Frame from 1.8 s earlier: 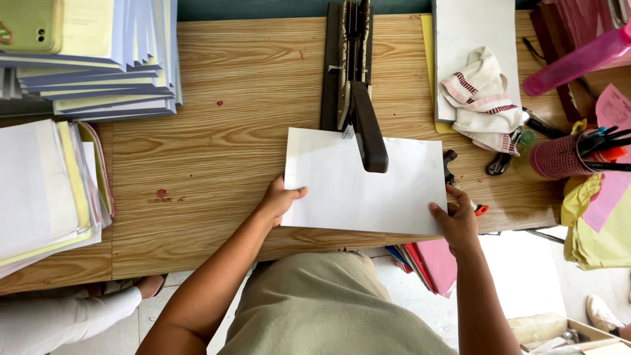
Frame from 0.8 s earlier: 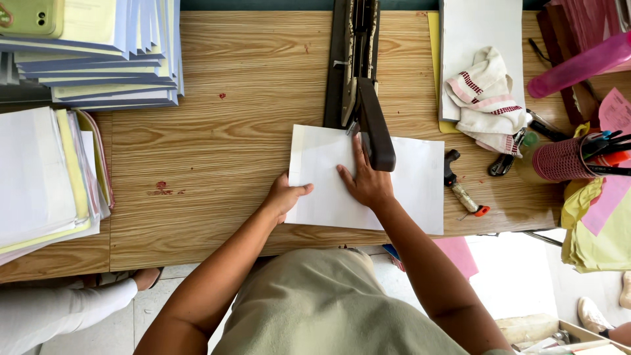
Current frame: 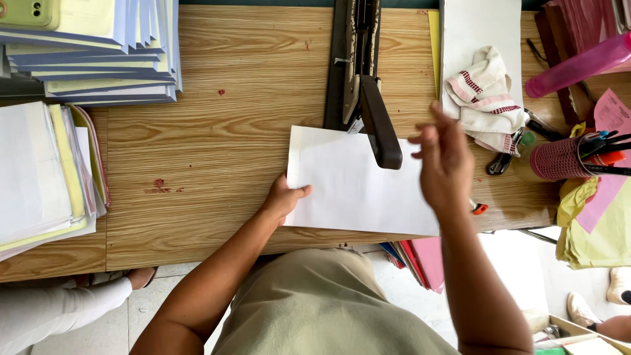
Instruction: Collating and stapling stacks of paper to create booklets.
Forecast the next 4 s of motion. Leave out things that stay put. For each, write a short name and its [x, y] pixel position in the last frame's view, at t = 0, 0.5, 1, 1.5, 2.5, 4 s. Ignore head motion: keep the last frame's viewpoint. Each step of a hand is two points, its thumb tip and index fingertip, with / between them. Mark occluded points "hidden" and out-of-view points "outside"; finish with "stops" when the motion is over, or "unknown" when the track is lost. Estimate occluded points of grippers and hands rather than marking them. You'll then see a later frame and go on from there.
right hand: [420, 133]/[424, 112] [364, 139]/[369, 105] [358, 162]/[363, 129] [356, 165]/[361, 130] [352, 153]/[363, 123] [369, 137]/[376, 108]

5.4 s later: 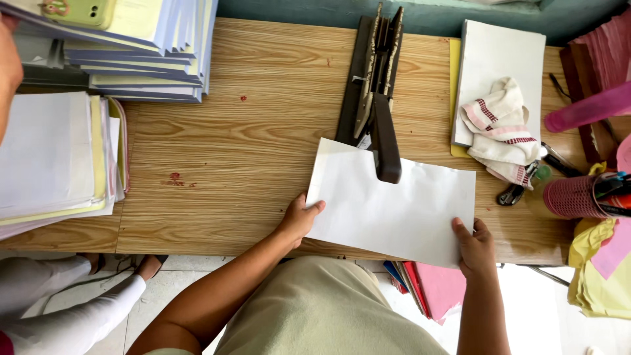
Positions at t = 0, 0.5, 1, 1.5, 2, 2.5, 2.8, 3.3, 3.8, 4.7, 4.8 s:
paper booklet with tan back cover: [390, 202] [410, 205] [402, 203] [400, 204] [397, 202] stops
left hand: [326, 201]/[319, 196] [347, 205]/[339, 206] [337, 206]/[332, 207] [339, 208]/[333, 210] [338, 208]/[334, 212] stops
right hand: [454, 216]/[459, 217] [475, 217]/[483, 219] [463, 201]/[489, 191] [365, 161]/[373, 122] [363, 182]/[370, 148] [359, 177]/[374, 141] [357, 176]/[375, 137] [357, 173]/[376, 137] [358, 173]/[375, 136] [361, 178]/[377, 140] [360, 179]/[376, 141]

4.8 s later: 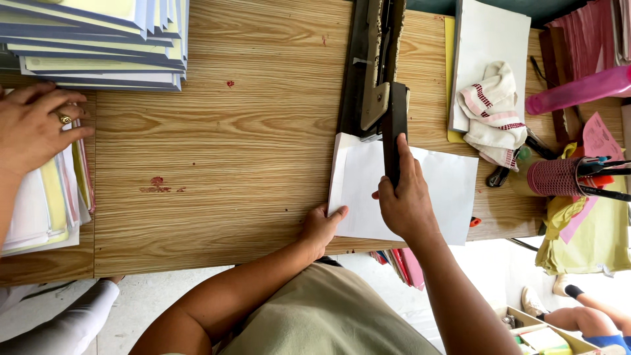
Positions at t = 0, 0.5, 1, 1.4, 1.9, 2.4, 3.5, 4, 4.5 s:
paper booklet with tan back cover: [401, 192] [401, 191] [401, 190] [400, 191] [404, 197] [400, 197] [419, 193] [342, 218] [287, 155]
black heavy-duty stapler: [373, 87] [373, 88] [375, 96] [373, 102] [379, 101] [376, 91] [377, 103] stops
left hand: [346, 205]/[341, 208] [346, 206]/[341, 209] [348, 211]/[340, 213] [352, 211]/[344, 212] [351, 212]/[341, 214] [351, 212]/[340, 210] [357, 204]/[342, 199] [357, 278]/[328, 253] [259, 213]/[270, 204]
right hand: [389, 183]/[402, 140] [384, 181]/[402, 138] [384, 185]/[402, 139] [389, 183]/[401, 135] [372, 181]/[388, 147] [426, 146]/[420, 123] [484, 209]/[480, 212] [407, 251]/[394, 238] [380, 275]/[371, 262]

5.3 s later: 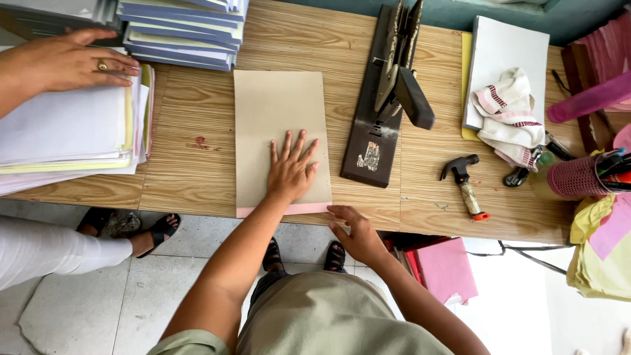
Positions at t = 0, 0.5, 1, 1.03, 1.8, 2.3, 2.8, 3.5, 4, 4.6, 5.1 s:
paper booklet with tan back cover: [282, 142] [284, 141] [284, 141] [285, 142] [290, 143] [292, 138] [294, 141] [300, 140] [291, 142] [280, 143] [278, 144]
small claw hammer with orange tip: [465, 186] [465, 186] [465, 186] [465, 186] [465, 186] [465, 186] [465, 186] [477, 182] [440, 185] [344, 164] [339, 170]
left hand: [318, 163]/[318, 139] [289, 164]/[279, 137] [276, 188]/[255, 158] [279, 187]/[258, 157] [325, 115]/[332, 97] [328, 118]/[332, 99] [324, 129]/[332, 103] [322, 183]/[316, 156] [330, 185]/[322, 159] [320, 190]/[312, 162] [320, 190]/[311, 162]
right hand: [333, 224]/[330, 208] [342, 213]/[344, 193] [329, 210]/[331, 193] [329, 210]/[332, 192] [330, 206]/[331, 191] [331, 206]/[334, 189] [508, 151]/[514, 141] [469, 189]/[484, 183] [427, 194]/[433, 186] [336, 175]/[338, 153] [339, 177]/[337, 155]

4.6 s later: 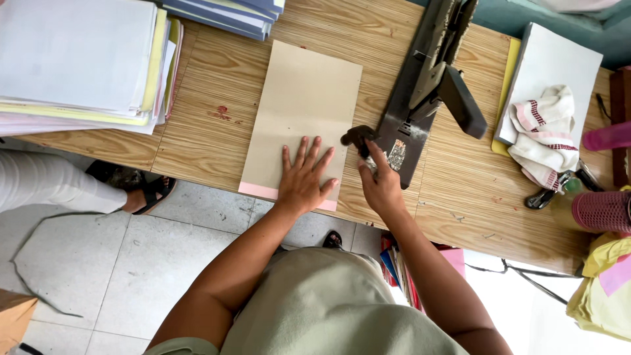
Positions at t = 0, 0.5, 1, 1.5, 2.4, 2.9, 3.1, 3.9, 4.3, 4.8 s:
small claw hammer with orange tip: [369, 158] [363, 162] [369, 173] [362, 163] [359, 171] [362, 191] [357, 192] [356, 211] [358, 194] [366, 195]
right hand: [357, 167]/[363, 144] [358, 169]/[361, 146] [358, 186]/[364, 165] [353, 173]/[356, 151] [353, 176]/[357, 154] [352, 202]/[355, 179] [351, 206]/[353, 183] [349, 216]/[353, 200] [352, 207]/[356, 188] [353, 209]/[359, 189]

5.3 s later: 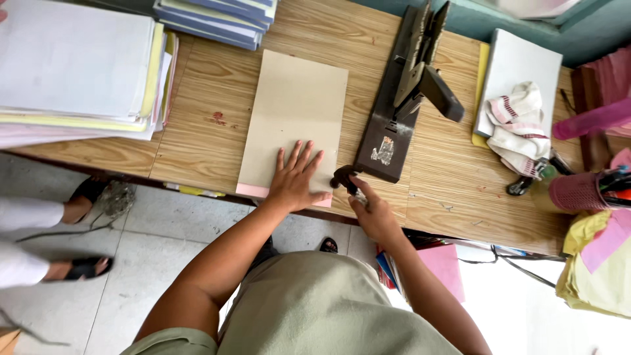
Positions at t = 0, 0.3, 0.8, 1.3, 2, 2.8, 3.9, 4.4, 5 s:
paper booklet with tan back cover: [294, 127] [293, 129] [292, 125] [293, 128] [293, 124] [288, 138] stops
small claw hammer with orange tip: [356, 193] [370, 128] [355, 104] [353, 113] [353, 106] [351, 131] [353, 87] stops
left hand: [330, 197]/[322, 155] [323, 158]/[325, 134] [332, 142]/[327, 105] [333, 143]/[328, 105] [331, 142]/[327, 103] [328, 152]/[323, 113] [330, 119]/[329, 84] stops
right hand: [352, 202]/[352, 179] [361, 136]/[367, 112] [349, 112]/[352, 91] [348, 119]/[350, 97] [344, 116]/[350, 93] [343, 135]/[346, 111] [347, 91]/[347, 67] [350, 100]/[350, 77] [345, 98]/[351, 75]

